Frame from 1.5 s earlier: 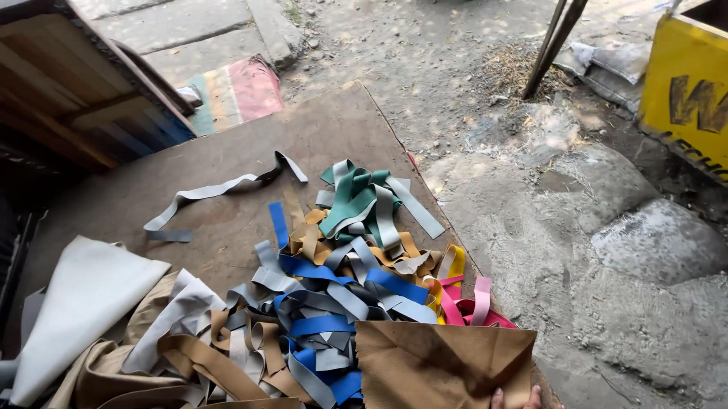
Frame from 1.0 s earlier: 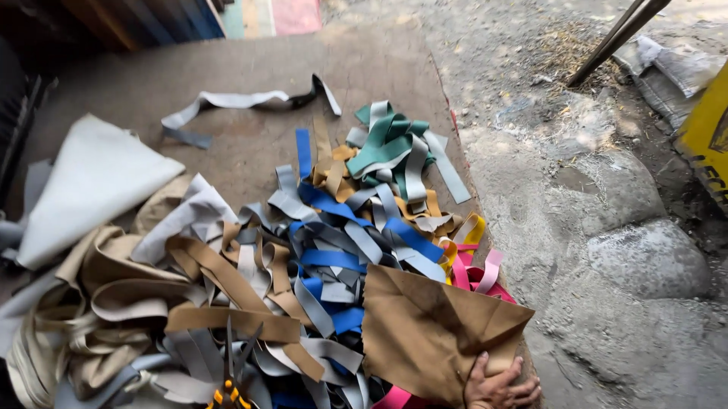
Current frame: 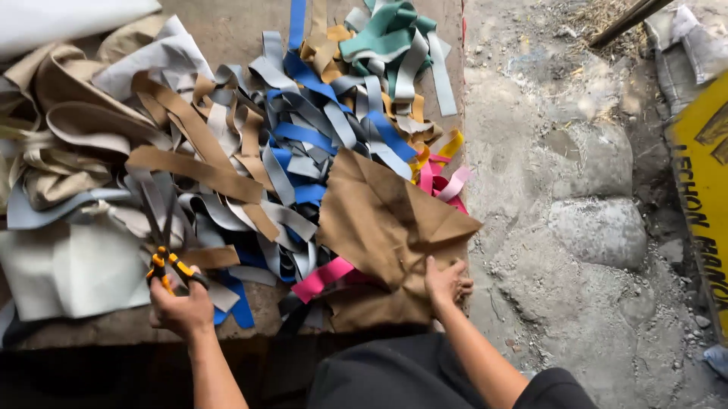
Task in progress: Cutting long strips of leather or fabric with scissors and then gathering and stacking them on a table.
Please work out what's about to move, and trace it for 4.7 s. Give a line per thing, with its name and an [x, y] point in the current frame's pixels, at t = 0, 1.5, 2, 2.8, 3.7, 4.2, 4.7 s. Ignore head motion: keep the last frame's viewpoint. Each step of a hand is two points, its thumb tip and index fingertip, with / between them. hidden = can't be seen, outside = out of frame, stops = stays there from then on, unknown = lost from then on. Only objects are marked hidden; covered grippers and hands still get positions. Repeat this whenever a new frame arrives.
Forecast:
yellow-handled scissors: [163, 254] [345, 359] [417, 349] [448, 324] [452, 314] [444, 312] [447, 333]
tan leather sheet with pale backing: [392, 241] [383, 257] [357, 201] [377, 204] [377, 210] [384, 213] [407, 224]
left hand: [192, 269]/[163, 276] [373, 354]/[367, 363] [444, 340]/[435, 338] [478, 341]/[469, 345] [471, 330]/[472, 333] [460, 344]/[466, 345] [459, 362]/[459, 361]
right hand: [432, 258]/[456, 264] [427, 177]/[422, 173] [426, 177]/[430, 183] [431, 276]/[421, 269] [448, 295]/[444, 292] [448, 270]/[437, 252] [457, 265]/[461, 225]

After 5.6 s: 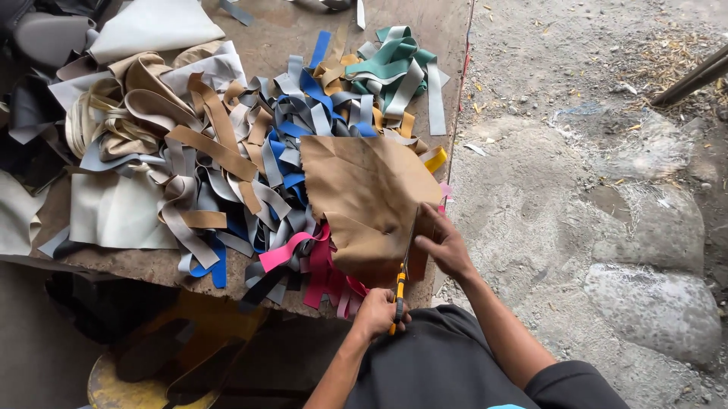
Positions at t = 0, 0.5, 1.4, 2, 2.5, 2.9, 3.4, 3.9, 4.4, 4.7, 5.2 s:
yellow-handled scissors: [402, 278] [403, 273] [410, 269] [414, 264] [421, 257] [390, 263] [129, 221] [313, 327] [340, 300] [377, 296] [398, 307]
tan leather sheet with pale backing: [366, 204] [367, 209] [373, 209] [372, 211] [376, 209] [378, 208] [378, 208] [379, 208] [368, 212] [296, 145] [344, 215]
tan leather strip: hidden hidden hidden [433, 256] [446, 242] [424, 284] [137, 157] [158, 200] stops
left hand: [407, 311]/[406, 311] [405, 306]/[405, 306] [409, 302]/[407, 303] [418, 294]/[412, 295] [420, 287]/[418, 281] [397, 293]/[392, 274] [192, 217]/[164, 233] [340, 334]/[335, 353] [370, 316]/[362, 319] [402, 321]/[397, 311] [417, 333]/[416, 336]
right hand: [411, 243]/[423, 200] [419, 250]/[433, 197] [428, 241]/[443, 201] [431, 251]/[449, 201] [431, 272]/[459, 226] [426, 271]/[443, 239] [442, 213]/[461, 207] [442, 191]/[446, 189] [393, 133]/[389, 147] [333, 171]/[348, 166] [394, 242]/[397, 224]

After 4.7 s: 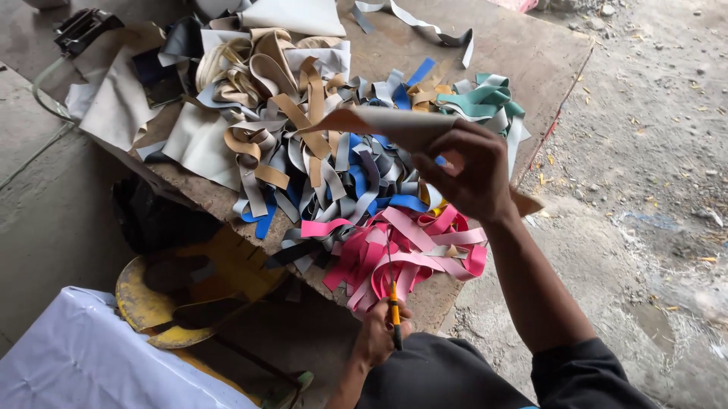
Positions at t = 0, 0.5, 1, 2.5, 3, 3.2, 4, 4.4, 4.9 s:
yellow-handled scissors: [394, 293] [406, 315] [409, 325] [411, 304] [423, 295] [426, 296] [433, 287] [437, 286] [440, 282]
tan leather sheet with pale backing: [392, 127] [392, 212] [394, 228] [395, 233] [397, 235] [399, 234] [397, 238] [395, 241] [388, 244]
left hand: [408, 324]/[406, 315] [415, 344]/[412, 347] [413, 357]/[411, 359] [414, 336]/[412, 339] [424, 327]/[420, 328] [425, 326]/[423, 329] [433, 317]/[427, 320] [441, 318]/[434, 323] [442, 316]/[437, 316]
right hand: [414, 157]/[427, 158] [426, 254]/[434, 240] [420, 292]/[433, 256] [439, 260]/[456, 226] [437, 279]/[460, 236] [438, 272]/[457, 233] [454, 272]/[479, 231] [465, 262]/[486, 226] [457, 281]/[476, 239]

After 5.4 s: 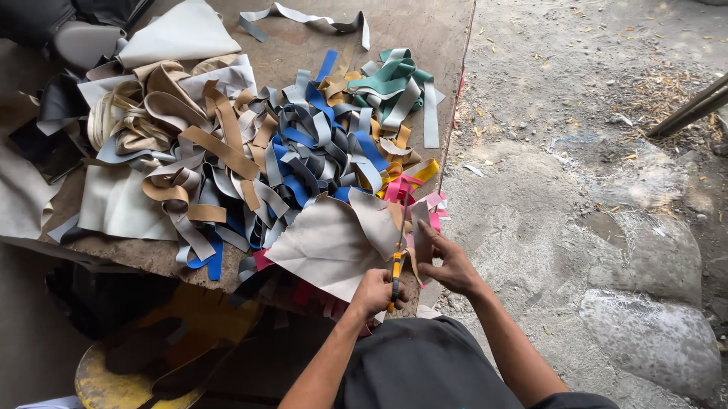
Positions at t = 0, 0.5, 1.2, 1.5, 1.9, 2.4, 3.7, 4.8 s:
yellow-handled scissors: [397, 259] [394, 297] [390, 303] [348, 320] [329, 317] [307, 402] [317, 407] [341, 365]
tan leather sheet with pale backing: [339, 241] [339, 241] [339, 241] [339, 241] [339, 241] [339, 241] [335, 243] [356, 246]
tan leather strip with pale backing: [421, 239] [432, 254] [426, 269] [433, 270] [429, 275] [426, 262] [225, 143] [225, 143]
left hand: [405, 292]/[403, 291] [392, 330]/[392, 322] [383, 331]/[383, 332] [354, 346]/[348, 349] [354, 341]/[349, 338] outside [334, 408]/outside [341, 400]/[330, 402]
right hand: [424, 264]/[421, 224] [430, 251]/[438, 216] [405, 255]/[412, 262] [403, 262]/[415, 270] [353, 346]/[375, 340] [383, 294]/[385, 299] [354, 215]/[353, 199] [386, 304]/[399, 275]

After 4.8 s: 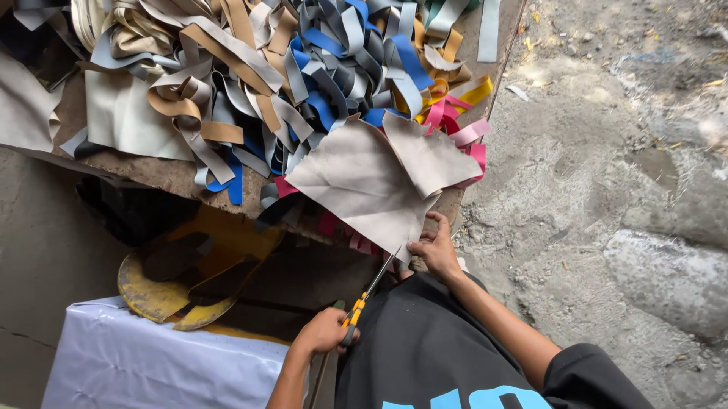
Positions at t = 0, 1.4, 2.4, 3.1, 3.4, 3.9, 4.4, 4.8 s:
yellow-handled scissors: [361, 302] [389, 271] [392, 251] [398, 243] [400, 241] [406, 234] [413, 227] [413, 221]
tan leather sheet with pale backing: [381, 182] [384, 191] [376, 193] [372, 195] [373, 197] [364, 200] [359, 202] [356, 204]
short tan leather strip with pale backing: hidden hidden hidden hidden hidden [435, 192] [429, 206] [431, 216]
left hand: [360, 335]/[349, 336] [382, 295]/[383, 297] [392, 279]/[387, 278] [395, 274]/[390, 271] [397, 273]/[397, 270] [414, 263]/[404, 266] [425, 262]/[416, 264] [420, 249]/[418, 249]
right hand: [410, 245]/[426, 216] [426, 214]/[434, 187] [429, 197]/[438, 168] [427, 205]/[444, 166] [422, 214]/[445, 167] [426, 208]/[450, 155] [424, 228]/[438, 179] [430, 243]/[432, 195]

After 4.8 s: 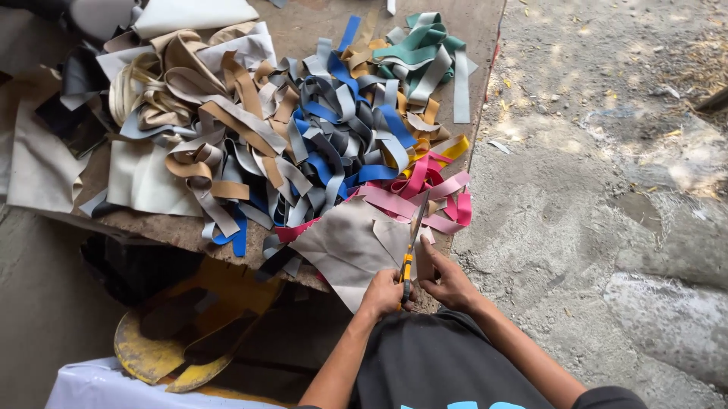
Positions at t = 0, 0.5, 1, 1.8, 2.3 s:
yellow-handled scissors: [407, 261] [326, 282] [343, 286] [316, 382] [341, 396]
tan leather sheet with pale backing: [353, 248] [364, 254] [350, 257] [319, 366] hidden
short tan leather strip with pale backing: [424, 257] [404, 293] [402, 292] [398, 289] [427, 273]
left hand: [415, 289]/[413, 289] [349, 296]/[339, 294] [369, 298]/[358, 290] [335, 402]/[327, 396] [356, 400]/[350, 406]
right hand: [425, 283]/[423, 237] [425, 244]/[434, 246] [404, 274]/[400, 265] [406, 269]/[400, 255] [430, 286]/[431, 261]

